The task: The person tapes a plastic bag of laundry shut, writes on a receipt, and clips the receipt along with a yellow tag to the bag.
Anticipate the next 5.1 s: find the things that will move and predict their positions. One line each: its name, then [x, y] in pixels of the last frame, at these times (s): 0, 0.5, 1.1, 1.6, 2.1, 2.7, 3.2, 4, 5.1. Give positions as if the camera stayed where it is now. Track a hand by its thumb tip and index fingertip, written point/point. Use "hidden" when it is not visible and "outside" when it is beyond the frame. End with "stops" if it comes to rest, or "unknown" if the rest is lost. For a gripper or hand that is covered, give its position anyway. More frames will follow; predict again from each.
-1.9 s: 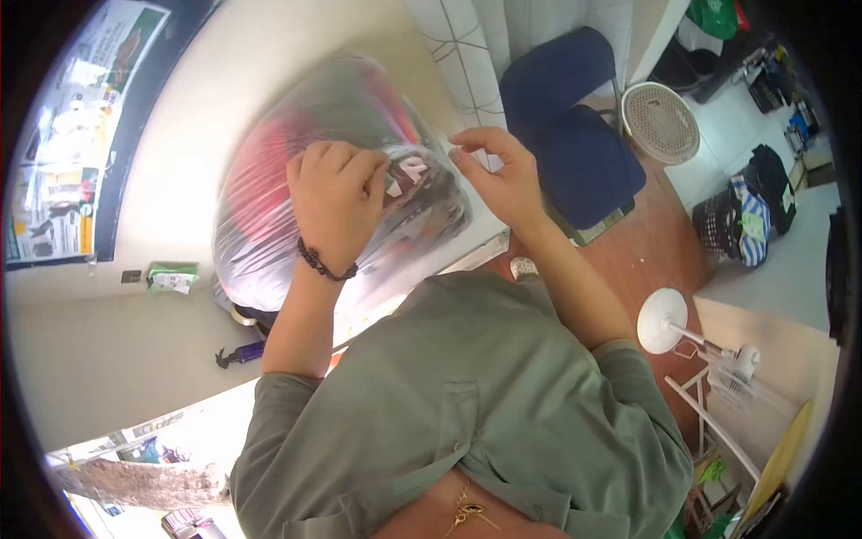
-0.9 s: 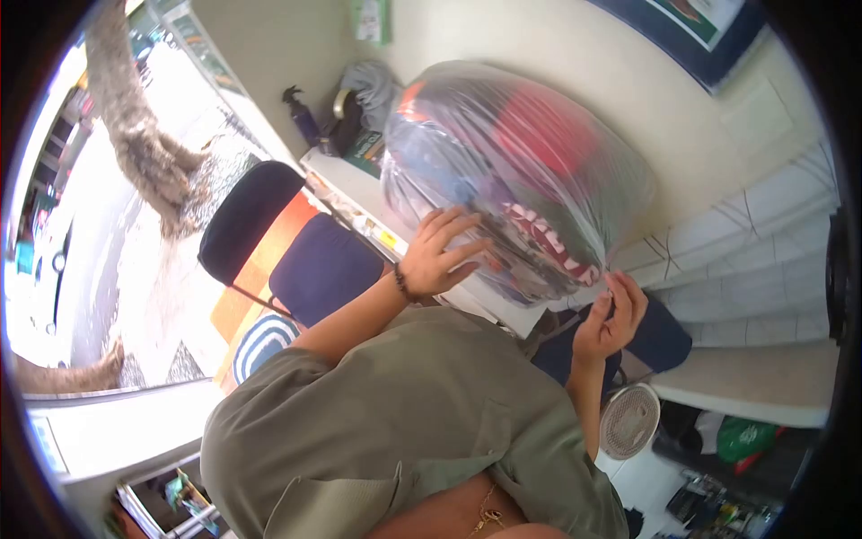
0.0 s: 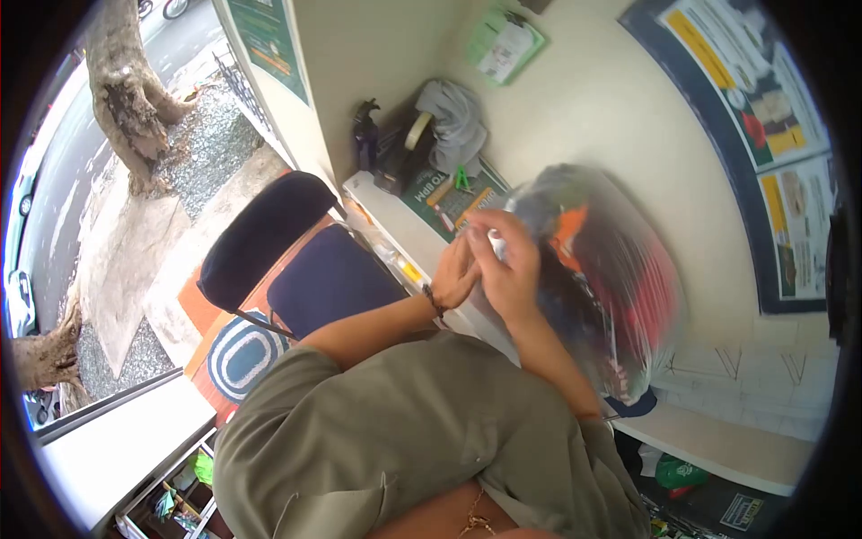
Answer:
strip of clear tape: hidden hidden hidden hidden [379, 249] [401, 220] [472, 162] [485, 213] [485, 227]
left hand: [486, 263]/[480, 226] [363, 262]/[357, 249] [336, 258]/[335, 250] [338, 258]/[337, 251] [353, 243]/[359, 232] [382, 219]/[377, 206] [450, 157]/[441, 152] [477, 220]/[468, 212] [495, 255]/[487, 214]
right hand: [472, 234]/[471, 217] [405, 168]/[411, 179] [390, 177]/[391, 185] [380, 213]/[382, 218] [387, 243]/[395, 247] [411, 233]/[419, 227] [487, 163]/[496, 168] [496, 206]/[495, 196] [492, 219]/[495, 202]

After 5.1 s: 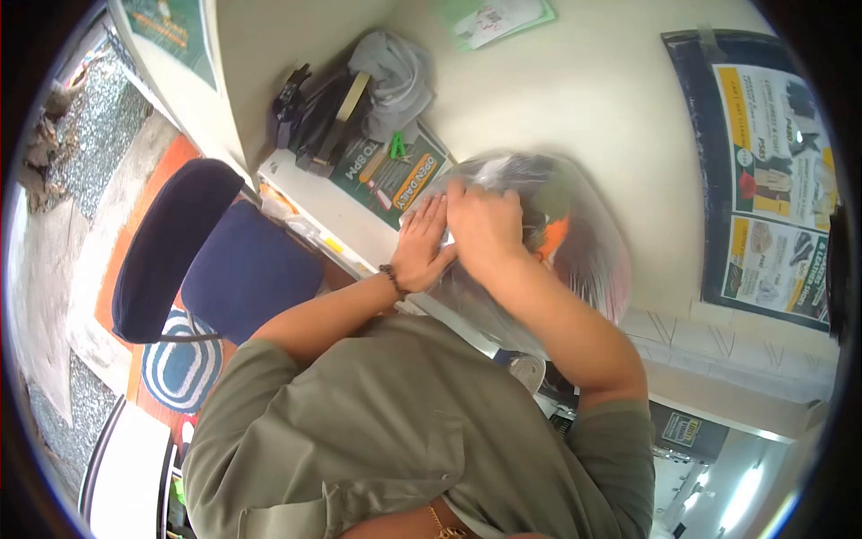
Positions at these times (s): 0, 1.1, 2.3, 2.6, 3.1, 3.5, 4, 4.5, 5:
clear plastic bag of laundry: [545, 243] [545, 243] [516, 249] [533, 252] [498, 208] [512, 229] [521, 249] [541, 265] [569, 285]
left hand: [453, 249]/[441, 200] [544, 165]/[517, 124] [405, 255]/[382, 243] [451, 251]/[462, 223] [417, 259]/[400, 243] [465, 258]/[457, 245] [394, 198]/[389, 200] [448, 200]/[465, 204] [562, 177]/[560, 158]
right hand: [460, 220]/[464, 201] [642, 342]/[642, 329] [545, 352]/[531, 336] [552, 347]/[530, 325] [534, 358]/[517, 344] [579, 344]/[569, 323] [562, 342]/[555, 325] [548, 346]/[546, 334] [667, 351]/[676, 341]

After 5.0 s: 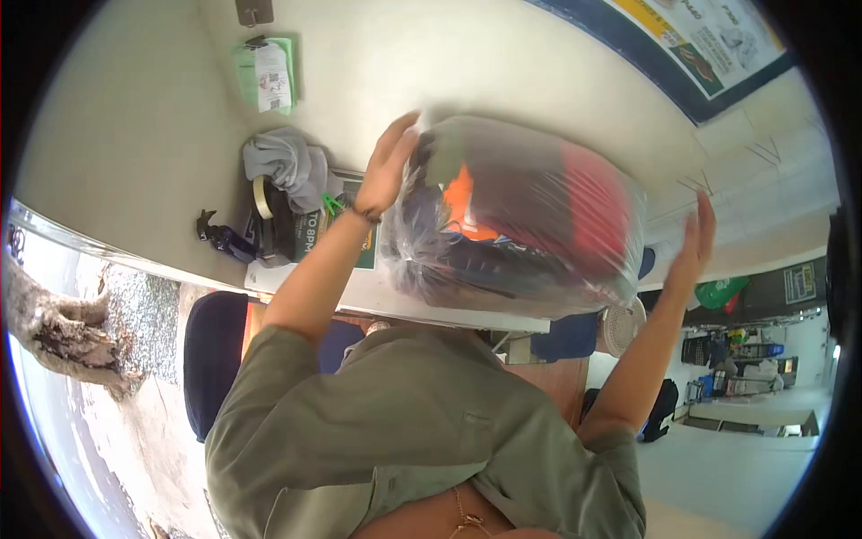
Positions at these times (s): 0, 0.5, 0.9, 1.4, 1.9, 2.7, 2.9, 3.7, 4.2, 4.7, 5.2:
clear plastic bag of laundry: [519, 218] [503, 244] [496, 260] [500, 248] [534, 226] [525, 225] stops
green receipt with clipped white slip: hidden hidden hidden hidden hidden [478, 428] [478, 428] [478, 428] [467, 430] [469, 437] [541, 386]
left hand: [412, 133]/[415, 116] [476, 197]/[457, 183] [470, 254]/[463, 211] [386, 222]/[407, 234] [392, 205]/[416, 212] [376, 225]/[365, 218] [419, 284]/[410, 277] [521, 422]/[539, 412] [527, 480]/[527, 484] [530, 480]/[527, 479] [558, 438]/[578, 431]
right hand: [692, 213]/[700, 193] [589, 212]/[600, 195] [451, 189]/[457, 167] [468, 188]/[490, 181] [683, 196]/[674, 177] [581, 357]/[567, 349] [562, 402]/[559, 396] [520, 492]/[516, 489] [511, 491]/[519, 487] [520, 489]/[526, 484] [579, 423]/[579, 412]

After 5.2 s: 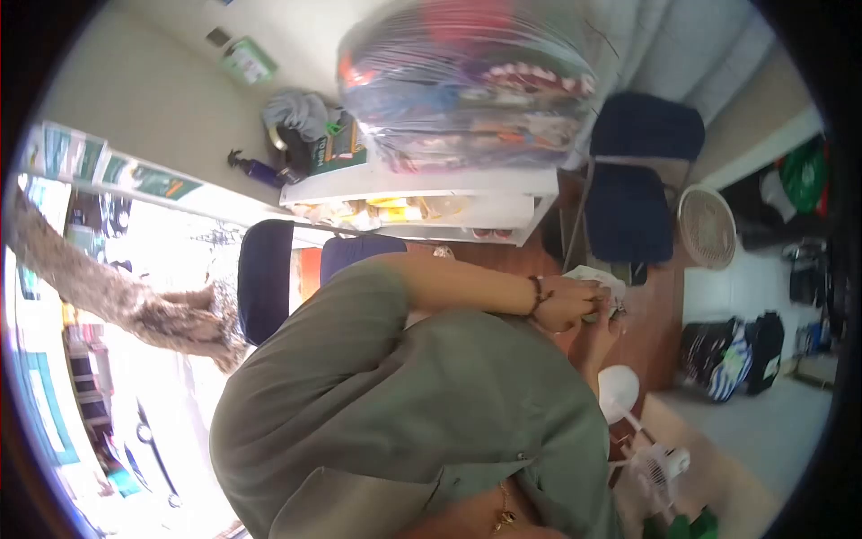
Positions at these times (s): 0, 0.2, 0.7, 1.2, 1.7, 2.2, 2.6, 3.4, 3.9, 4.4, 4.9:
green receipt with clipped white slip: [595, 286] [549, 245] [378, 178] [285, 97] [468, 106] [463, 5] [472, 9] [444, 5] stops
green pen: hidden hidden hidden hidden hidden hidden hidden hidden [604, 434] [448, 538] outside
left hand: [576, 321]/[604, 311] [518, 254]/[530, 214] [336, 162]/[335, 158] [264, 90]/[268, 88] [429, 87]/[428, 66] outside [429, 10]/outside [336, 71]/[334, 64] [544, 341]/[557, 349] [486, 536]/outside outside
right hand: [603, 299]/[607, 287] [557, 247]/[554, 236] [507, 229]/[511, 221] [528, 326]/[532, 324] [592, 404]/[595, 403] [589, 309]/[593, 308] [523, 258]/[529, 259] [550, 293]/[564, 312] [618, 441]/[621, 428] outside/[460, 532] outside

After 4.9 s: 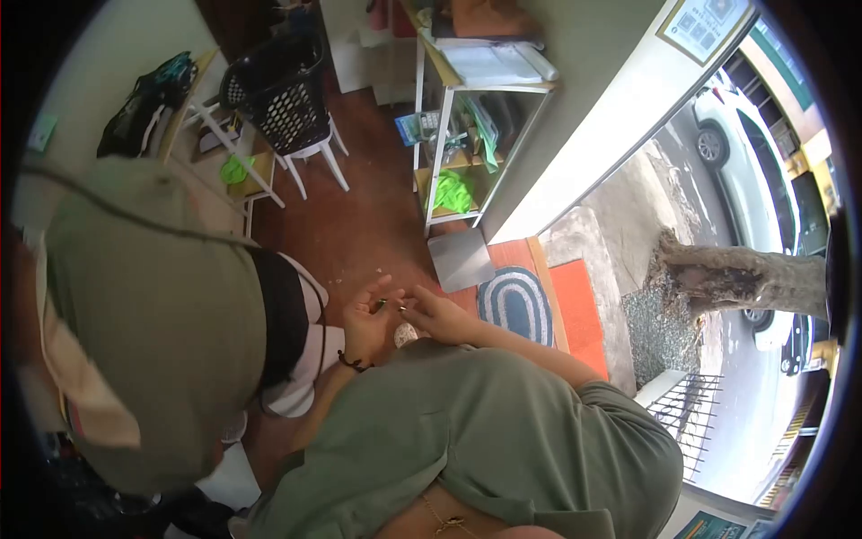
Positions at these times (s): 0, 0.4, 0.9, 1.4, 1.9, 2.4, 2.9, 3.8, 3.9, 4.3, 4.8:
green pen: [391, 303] [446, 238] hidden hidden hidden hidden outside outside hidden outside outside
left hand: [397, 299]/[388, 279] [408, 255]/[397, 233] [395, 289]/[382, 289] [405, 286]/[391, 280] [411, 289]/[396, 284] [414, 364]/[396, 363] outside outside outside outside outside
right hand: [403, 314]/[409, 305] [441, 246]/[435, 235] [470, 109]/[478, 108] [454, 106]/[458, 99] [477, 109]/[479, 101] [404, 238]/[396, 223] outside outside outside outside unknown

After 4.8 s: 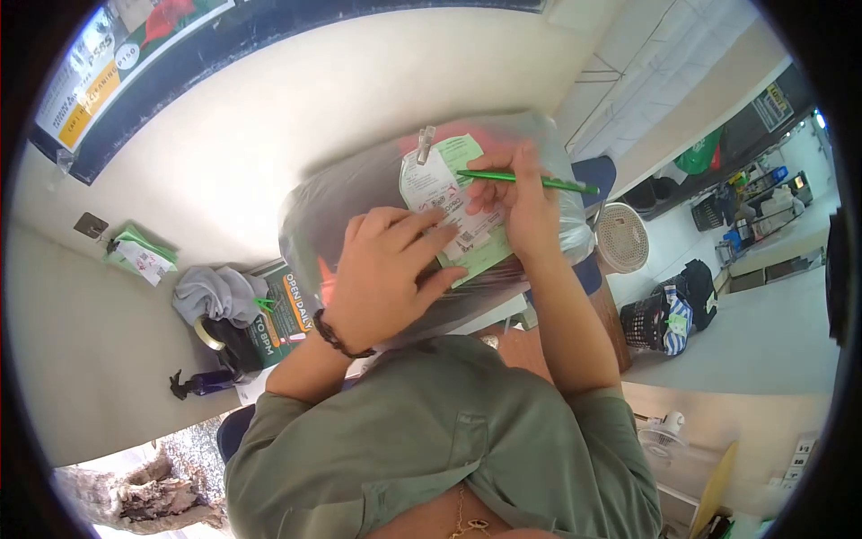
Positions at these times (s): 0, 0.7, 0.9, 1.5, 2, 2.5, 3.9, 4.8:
green pen: [528, 181] [530, 194] [546, 177] [535, 168] [542, 170] [527, 173] [565, 203] [515, 234]
small white printed card: [465, 225] [460, 226] [469, 224] [460, 227] [461, 228] [459, 232] [481, 215] [474, 208]
left hand: [449, 269]/[453, 231] [424, 244]/[424, 215] [457, 279]/[461, 249] [455, 280]/[458, 252] [455, 280]/[452, 246] [454, 279]/[454, 245] [374, 157]/[372, 161] [378, 165]/[376, 164]
right hand: [523, 145]/[477, 165] [489, 163]/[476, 174] [512, 145]/[494, 152] [484, 169]/[496, 176] [493, 166]/[505, 171] [465, 178]/[484, 189] [524, 178]/[527, 186] [484, 242]/[486, 194]

